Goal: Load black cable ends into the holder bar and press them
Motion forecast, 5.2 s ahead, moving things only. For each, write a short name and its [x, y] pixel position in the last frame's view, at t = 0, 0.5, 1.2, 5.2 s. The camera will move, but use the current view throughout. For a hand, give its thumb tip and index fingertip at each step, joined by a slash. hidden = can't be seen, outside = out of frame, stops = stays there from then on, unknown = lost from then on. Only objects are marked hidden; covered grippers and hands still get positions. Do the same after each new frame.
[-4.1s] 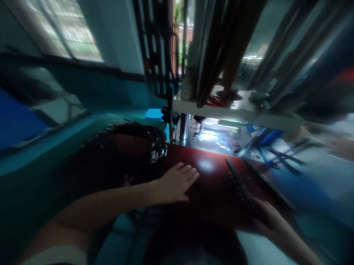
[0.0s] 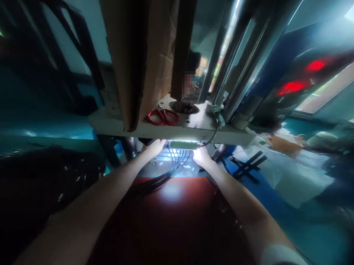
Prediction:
left hand: [165, 140]/[164, 145] [184, 157]/[186, 149] [182, 148]/[181, 145] unknown
right hand: [195, 152]/[189, 148] [189, 156]/[187, 153] [195, 148]/[189, 147] [192, 147]/[190, 148]

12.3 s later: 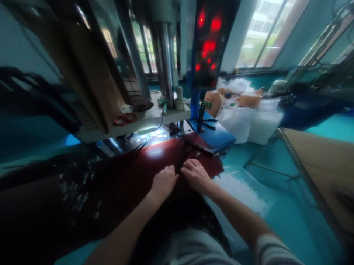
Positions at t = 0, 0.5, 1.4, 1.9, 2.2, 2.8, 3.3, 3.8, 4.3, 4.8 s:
black holder bar: [198, 147] [198, 147] [198, 147] [198, 147] [198, 147] [198, 147] [198, 147] [192, 153] [168, 158] [167, 160]
black cable bundle with metal tips: [180, 168] [186, 163] [169, 159] [178, 177] [173, 186] [171, 189] [173, 179] [167, 175] [172, 175] [171, 176]
left hand: [175, 174]/[173, 172] [176, 181]/[181, 168] [169, 179]/[171, 176] [172, 198]/[172, 207] [175, 192]/[176, 199] [175, 187]/[174, 184] [175, 175]/[174, 184] [166, 170]/[169, 176] [178, 175]/[174, 179] [177, 176]/[174, 180]
right hand: [182, 173]/[181, 173] [189, 158]/[185, 150] [197, 147]/[196, 147] [177, 166]/[170, 165] [166, 186]/[153, 178] [165, 174]/[155, 178] [180, 156]/[174, 153] [196, 161]/[196, 162] [176, 164]/[172, 171] [174, 167]/[171, 173]

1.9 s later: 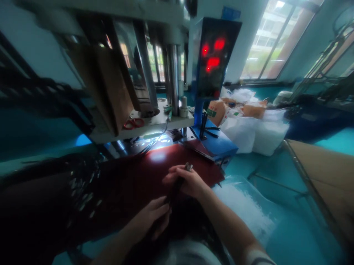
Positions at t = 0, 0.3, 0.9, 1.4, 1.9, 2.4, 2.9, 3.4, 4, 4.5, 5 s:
black holder bar: [201, 153] [201, 153] [201, 153] [201, 153] [193, 160] [170, 163] [168, 165] [174, 162] [169, 165] [167, 167] [171, 163]
black cable bundle with metal tips: [178, 183] [173, 191] [171, 195] [173, 184] [168, 180] [172, 181] [172, 182] [167, 178] [171, 179] [170, 180] [173, 176]
left hand: [171, 203]/[170, 213] [174, 197]/[175, 204] [174, 192]/[174, 190] [176, 180]/[174, 189] [167, 174]/[170, 180] [178, 180]/[174, 185] [177, 181]/[174, 185] [169, 175]/[169, 178] [174, 179]/[173, 182] [175, 181]/[172, 183] [171, 179]/[172, 178]
right hand: [178, 171]/[171, 170] [166, 189]/[155, 181] [166, 178]/[156, 181] [181, 161]/[175, 158] [197, 168]/[197, 169] [177, 169]/[173, 176] [175, 172]/[172, 178] [179, 169]/[175, 174] [176, 173]/[172, 170] [174, 175]/[169, 172] [178, 171]/[174, 168]

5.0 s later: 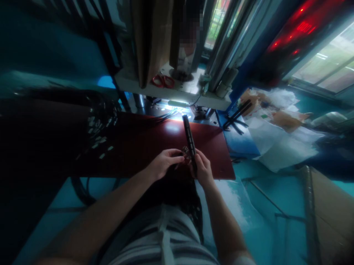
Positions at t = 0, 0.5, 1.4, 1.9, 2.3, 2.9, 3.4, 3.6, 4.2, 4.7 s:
black holder bar: [190, 142] [186, 143] [184, 144] [186, 143] [185, 143] [181, 144] [186, 144] [182, 144] [179, 145] [178, 146]
black cable bundle with metal tips: [184, 155] [178, 154] [175, 148] [175, 148] [174, 150] [176, 149] [168, 144] [173, 147] [170, 146] [166, 144]
left hand: [187, 159]/[187, 157] [184, 159]/[183, 161] [183, 149]/[181, 147] [183, 149]/[180, 151] [180, 144]/[181, 150] [184, 150]/[180, 154] [175, 140]/[173, 145] [183, 146]/[176, 149] [179, 143]/[177, 148] [176, 143]/[173, 148]
right hand: [195, 154]/[190, 148] [194, 156]/[188, 150] [192, 155]/[187, 150] [193, 155]/[188, 150] [193, 155]/[188, 150] [189, 157]/[184, 150] [194, 155]/[189, 149] [192, 156]/[189, 147] [189, 157]/[185, 148] [189, 157]/[185, 148]

